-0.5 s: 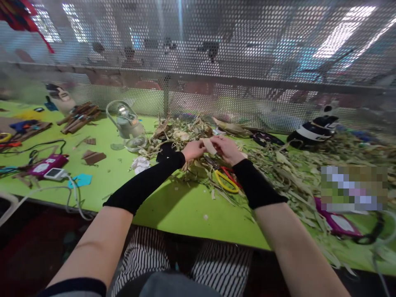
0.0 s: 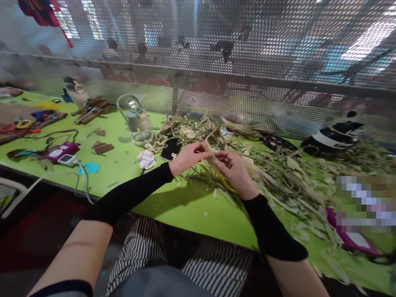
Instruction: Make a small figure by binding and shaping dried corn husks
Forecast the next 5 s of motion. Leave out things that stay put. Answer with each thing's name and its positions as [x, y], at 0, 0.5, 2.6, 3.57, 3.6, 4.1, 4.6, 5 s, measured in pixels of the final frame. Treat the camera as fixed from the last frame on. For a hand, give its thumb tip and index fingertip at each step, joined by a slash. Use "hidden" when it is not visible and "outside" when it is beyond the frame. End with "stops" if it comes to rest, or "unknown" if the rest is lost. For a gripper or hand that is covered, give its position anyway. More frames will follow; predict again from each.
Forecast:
pale corn husk strip: [210, 153] [211, 153] [203, 167] [205, 166] [206, 167] [211, 170] [208, 170] [206, 171]
left hand: [213, 154]/[208, 155] [214, 160]/[212, 159] [208, 161]/[200, 163] [204, 155]/[200, 157] [206, 156]/[201, 159] [213, 166]/[206, 167] [205, 167]/[202, 170] [204, 166]/[200, 168]
right hand: [210, 159]/[214, 156] [216, 162]/[212, 160] [201, 169]/[205, 176] [211, 170]/[216, 174] [208, 166]/[213, 172] [206, 162]/[212, 166] [202, 163]/[207, 165] [200, 164]/[206, 166]

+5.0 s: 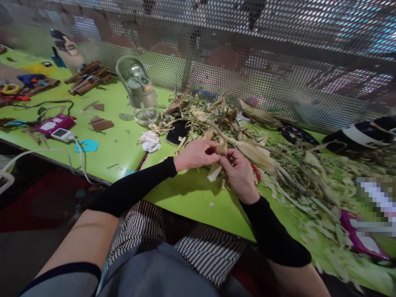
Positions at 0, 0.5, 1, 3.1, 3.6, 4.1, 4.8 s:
pale corn husk strip: [218, 161] [225, 152] [230, 166] [208, 143] [208, 145] [208, 158] [206, 164]
red and yellow scissors: [256, 172] [256, 172] hidden hidden hidden [261, 165] [259, 166]
left hand: [216, 156]/[212, 156] [204, 136]/[202, 139] [220, 136]/[219, 139] [210, 132]/[207, 137] [211, 134]/[209, 139] [219, 145]/[215, 153] [225, 150]/[222, 159]
right hand: [213, 153]/[219, 156] [228, 161]/[231, 165] [224, 156]/[228, 159] unknown

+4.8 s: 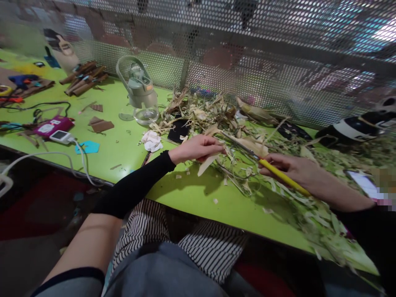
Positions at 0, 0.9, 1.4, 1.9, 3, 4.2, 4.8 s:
pale corn husk strip: [209, 162] [226, 150] [230, 149] [231, 147] [234, 148] [229, 149] [243, 150]
red and yellow scissors: [263, 161] [270, 174] stops
left hand: [227, 148]/[225, 156] [234, 159]/[221, 162] [237, 165]/[228, 158] [233, 161]/[227, 157] [235, 162]/[226, 155] [229, 163]/[222, 166] [237, 164]/[225, 165]
right hand: [254, 167]/[259, 168] [223, 167]/[220, 166] [229, 164]/[228, 165] [232, 163]/[229, 165] [228, 163]/[231, 164] [226, 167]/[224, 166] [229, 164]/[235, 162]

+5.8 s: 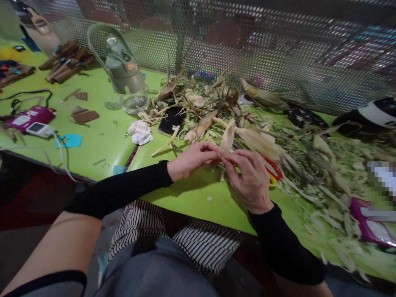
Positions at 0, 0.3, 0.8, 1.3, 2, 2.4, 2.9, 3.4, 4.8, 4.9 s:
pale corn husk strip: [228, 139] [245, 143] [227, 140] [237, 148] [237, 143] [232, 147] [223, 146] [235, 149] [234, 154] [233, 156]
left hand: [222, 156]/[217, 154] [232, 161]/[223, 154] [222, 153]/[217, 151] [235, 163]/[221, 157] [236, 156]/[222, 156] [234, 158]/[219, 157] [226, 156]/[218, 154] [237, 157]/[223, 157] [240, 165]/[225, 159] [241, 167]/[225, 161]
right hand: [223, 159]/[221, 159] [226, 157]/[228, 158] [222, 159]/[221, 157] [227, 158]/[231, 156] [229, 157]/[228, 159] [228, 156]/[235, 151] [223, 160]/[228, 153] [228, 158]/[230, 159] [230, 158]/[232, 161] [230, 159]/[234, 159]

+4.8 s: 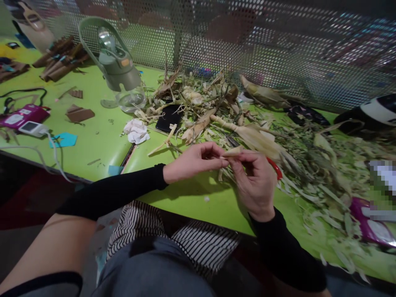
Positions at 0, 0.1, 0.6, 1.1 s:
pale corn husk strip: [232, 153] [231, 155] [224, 152] [230, 158]
left hand: [238, 164]/[223, 158] [239, 166]/[223, 160] [221, 158]/[215, 157] [239, 166]/[223, 164]
right hand: [228, 157]/[229, 160] [228, 158]/[232, 158] [220, 160]/[221, 160] [225, 159]/[233, 157]

